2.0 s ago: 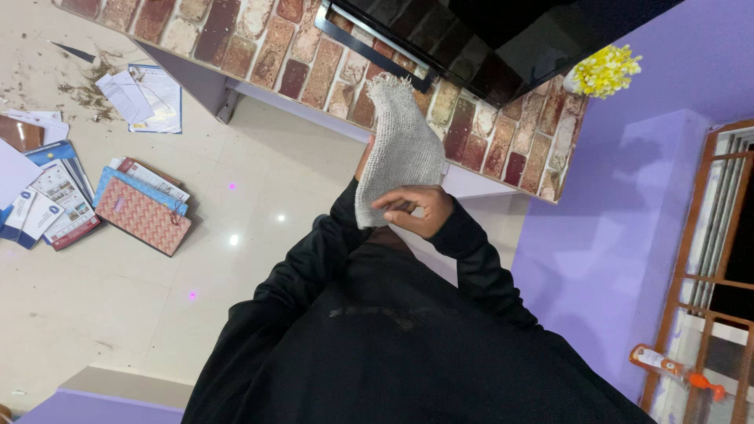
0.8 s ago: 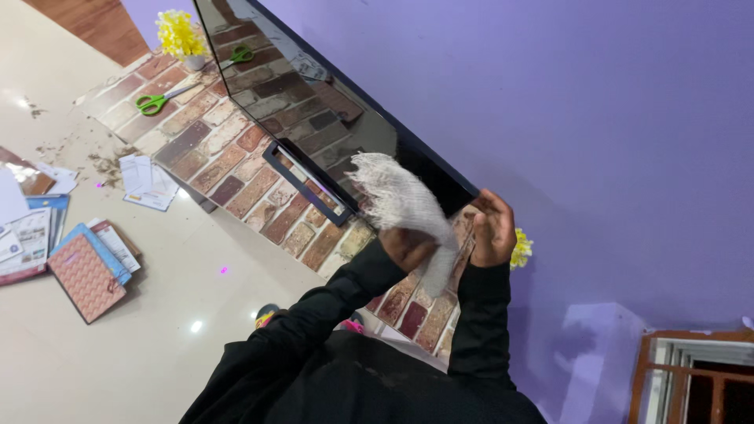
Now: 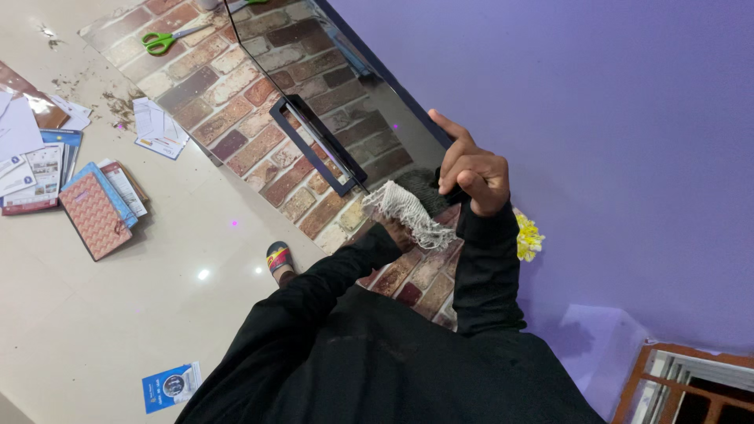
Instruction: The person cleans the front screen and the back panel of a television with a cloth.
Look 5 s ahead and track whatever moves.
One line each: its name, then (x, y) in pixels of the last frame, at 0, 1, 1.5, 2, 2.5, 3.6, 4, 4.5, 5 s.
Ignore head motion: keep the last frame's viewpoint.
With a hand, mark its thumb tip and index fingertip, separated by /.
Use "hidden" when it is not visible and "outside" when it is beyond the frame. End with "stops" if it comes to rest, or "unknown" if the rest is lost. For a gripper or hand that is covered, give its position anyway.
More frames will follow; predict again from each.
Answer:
white frayed cloth: (410, 214) (402, 215) (368, 199) (374, 148) (360, 179) (438, 197) (436, 175) (381, 37) (483, 145)
black flat-screen television: (348, 106) (365, 112) (347, 105) (332, 84) (349, 95) (350, 90) (353, 88) (357, 101) (358, 92)
left hand: (417, 239)/(421, 227) (414, 241)/(414, 223) (412, 236)/(401, 198) (408, 177)/(379, 143) (389, 189)/(375, 173) (448, 233)/(452, 202) (442, 218)/(441, 184) (392, 79)/(377, 40) (523, 185)/(507, 160)
right hand: (468, 176)/(444, 189) (465, 171)/(464, 194) (460, 178)/(458, 198) (460, 170)/(460, 192) (476, 172)/(473, 191) (479, 154)/(478, 181) (479, 157)/(481, 183) (479, 180)/(482, 200) (483, 188)/(496, 157)

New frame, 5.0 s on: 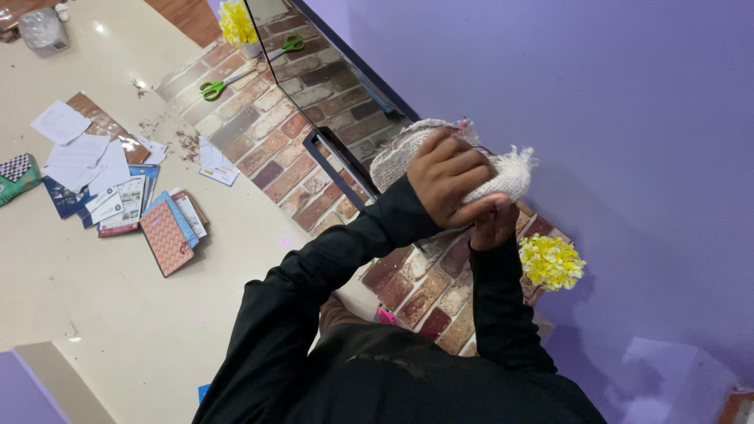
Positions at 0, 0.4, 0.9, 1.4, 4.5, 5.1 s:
white frayed cloth: (459, 159) (485, 198) (375, 49) (485, 185) hidden (309, 107)
black flat-screen television: (365, 118) (369, 126) (382, 129) (375, 117) (338, 98) (346, 104)
left hand: (502, 198)/(486, 174) (511, 244)/(514, 208) (366, 37)/(356, 39) (528, 221)/(507, 198) unknown
right hand: (478, 204)/(494, 172) (479, 217)/(519, 195) (460, 233)/(476, 214) (440, 207)/(448, 210) (471, 164)/(471, 173) (479, 161)/(480, 167)

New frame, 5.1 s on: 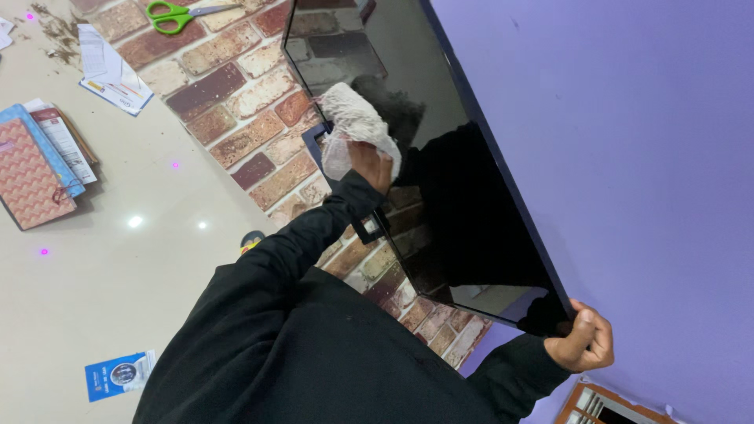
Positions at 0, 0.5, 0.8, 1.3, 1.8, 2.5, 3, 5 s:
white frayed cloth: (357, 124) (467, 213) (435, 140) (413, 97) (424, 130) (420, 83) (476, 259) (463, 279)
black flat-screen television: (430, 165) (428, 151) (430, 170) (429, 170) (421, 166) (432, 155) (483, 164) hidden
left hand: (384, 147)/(377, 124) (472, 259)/(483, 236) (445, 192)/(456, 148) (437, 157)/(437, 108) (427, 181)/(444, 141) (441, 135)/(436, 97) (472, 296)/(482, 287) unknown
right hand: (587, 312)/(575, 306) (582, 312)/(570, 307) (589, 310)/(578, 305) (574, 311)/(565, 308) (582, 304)/(573, 301) (572, 313)/(562, 308) (561, 330)/(584, 311) (455, 279)/(467, 279)

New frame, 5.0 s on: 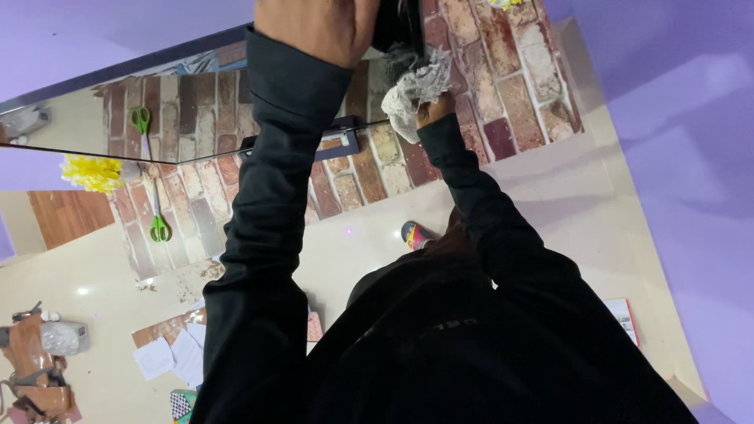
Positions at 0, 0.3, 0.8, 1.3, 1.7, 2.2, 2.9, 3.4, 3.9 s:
white frayed cloth: (415, 92) (411, 119) (409, 21) (419, 113) (423, 110) (458, 91) outside outside (308, 145)
black flat-screen television: hidden (212, 109) (204, 107) (193, 99) (184, 75) outside (265, 28) (238, 137) (215, 194)
right hand: (408, 105)/(418, 85) (414, 130)/(419, 113) (396, 65)/(402, 43) (421, 119)/(422, 109) (429, 113)/(428, 107) (454, 81)/(449, 73) outside (388, 24)/(363, 15) (315, 146)/(285, 136)

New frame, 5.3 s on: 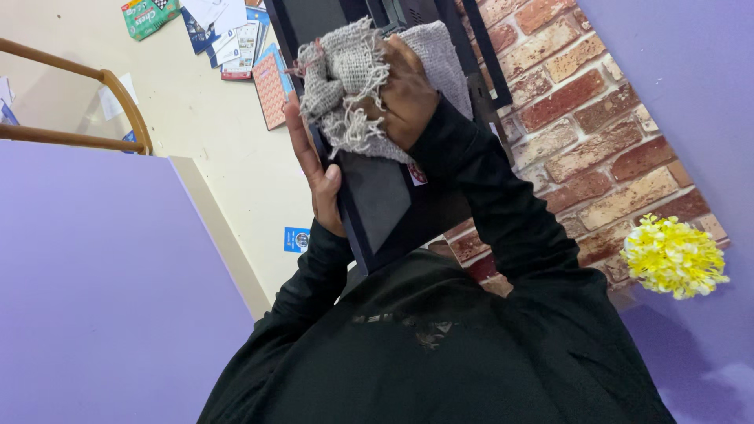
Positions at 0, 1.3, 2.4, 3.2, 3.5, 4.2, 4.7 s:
white frayed cloth: (365, 88) (361, 80) (449, 148) (415, 201) (480, 190) (443, 252) (490, 240)
black flat-screen television: (377, 106) (382, 87) (398, 82) (405, 70) (408, 93) (412, 133) (424, 124)
left hand: (336, 171)/(290, 110) (340, 171)/(301, 105) (336, 172)/(307, 110) (338, 166)/(319, 111) (343, 173)/(318, 111) (336, 195)/(318, 130) (331, 209)/(313, 144)
right hand: (355, 100)/(346, 74) (350, 92)/(341, 54) (434, 174)/(437, 125) (388, 264)/(379, 193) (434, 243)/(445, 209) (402, 290)/(412, 273) (463, 247)/(477, 233)

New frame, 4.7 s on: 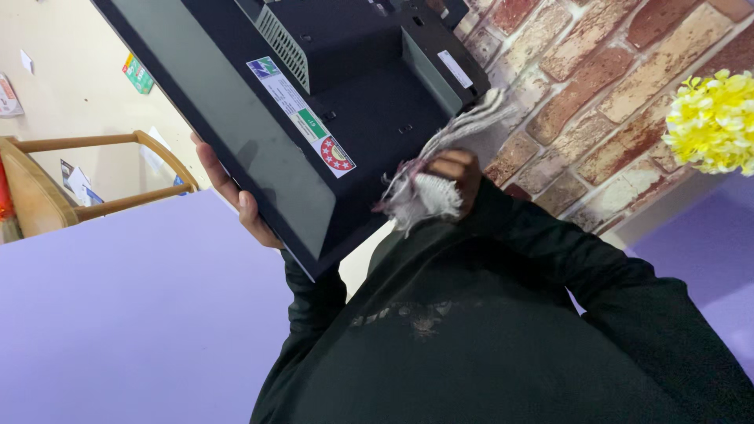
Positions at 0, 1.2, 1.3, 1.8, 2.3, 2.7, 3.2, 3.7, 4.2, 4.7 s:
white frayed cloth: (438, 171) (478, 129) (476, 128) (414, 108) (394, 73) (345, 119) (418, 73) (376, 38) (445, 91) (407, 45)
black flat-screen television: (300, 77) (299, 58) (299, 57) (290, 51) (285, 69) (281, 66) (288, 74) (281, 72) (278, 65) (286, 68)
left hand: (238, 199)/(197, 142) (233, 177)/(204, 126) (233, 176)/(202, 125) (225, 180)/(194, 126) (228, 184)/(193, 131) (222, 184)/(190, 133) (232, 189)/(198, 140) (245, 190)/(195, 143) (242, 185)/(195, 139) (245, 188)/(208, 141)
right hand: (414, 189)/(421, 169) (457, 148)/(465, 122) (445, 156)/(454, 123) (397, 145)/(398, 86) (370, 78)/(366, 64) (299, 196)/(275, 168) (446, 72)/(426, 51) (404, 36)/(398, 18) (454, 117)/(453, 91) (406, 46)/(406, 25)

